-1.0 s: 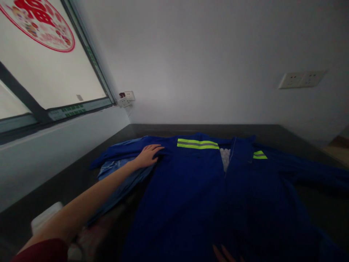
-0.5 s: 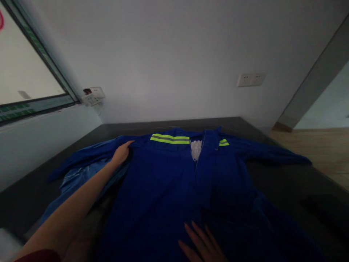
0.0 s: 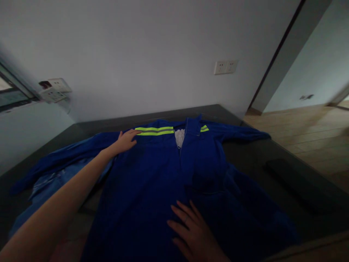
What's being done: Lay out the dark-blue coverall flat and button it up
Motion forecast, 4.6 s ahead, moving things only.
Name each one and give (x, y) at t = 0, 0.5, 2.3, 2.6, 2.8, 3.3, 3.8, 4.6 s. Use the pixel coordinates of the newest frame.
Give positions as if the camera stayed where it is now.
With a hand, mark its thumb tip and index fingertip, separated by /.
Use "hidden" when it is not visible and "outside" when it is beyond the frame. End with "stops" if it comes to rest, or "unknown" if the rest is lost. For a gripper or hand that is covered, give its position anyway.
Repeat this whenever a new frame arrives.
left hand: (134, 141)/(140, 133) (181, 139)/(181, 134) (169, 128)/(167, 128) (169, 132)/(167, 124) (183, 134)/(185, 128) (219, 147)/(219, 141) (218, 147)/(218, 140) (209, 136)/(212, 138)
right hand: (173, 239)/(166, 223) (233, 206)/(224, 195) unknown

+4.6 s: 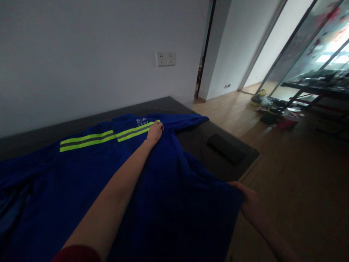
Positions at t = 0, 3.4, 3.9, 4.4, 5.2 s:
dark-blue coverall with reflective stripes: (131, 186) (138, 184) (136, 192) (135, 201) (124, 210)
left hand: (162, 129)/(166, 130) (118, 124)/(115, 124) (142, 195)/(149, 187) outside/(171, 257) outside

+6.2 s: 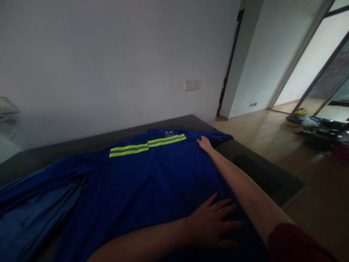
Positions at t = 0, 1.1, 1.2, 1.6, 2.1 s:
right hand: (196, 141)/(198, 139) (210, 162)/(214, 161) (213, 160)/(214, 158) (224, 181)/(224, 176) (233, 179)/(234, 179)

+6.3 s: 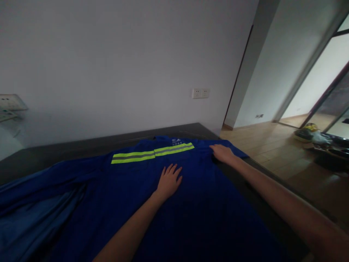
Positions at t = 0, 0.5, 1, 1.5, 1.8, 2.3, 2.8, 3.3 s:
dark-blue coverall with reflective stripes: (164, 196) (159, 207) (158, 208) (159, 205) (157, 203) (158, 204) (158, 199) (157, 187)
left hand: (181, 177)/(182, 168) (138, 170)/(137, 164) (125, 174)/(126, 167) (96, 173)/(95, 164) (89, 169)/(91, 167) (85, 168)/(86, 165) (112, 154)/(109, 149) (117, 146)/(115, 146)
right hand: (211, 152)/(209, 150) (180, 167)/(181, 159) (180, 169)/(180, 161) unknown

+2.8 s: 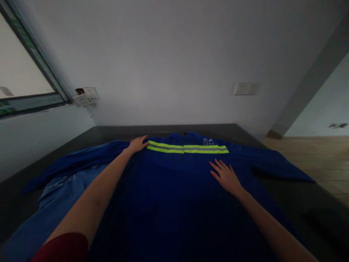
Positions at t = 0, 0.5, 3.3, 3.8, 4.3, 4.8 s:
dark-blue coverall with reflective stripes: (183, 194) (183, 182) hidden (184, 204) (182, 198) (183, 191)
left hand: (148, 142)/(146, 137) (152, 135)/(151, 135) unknown

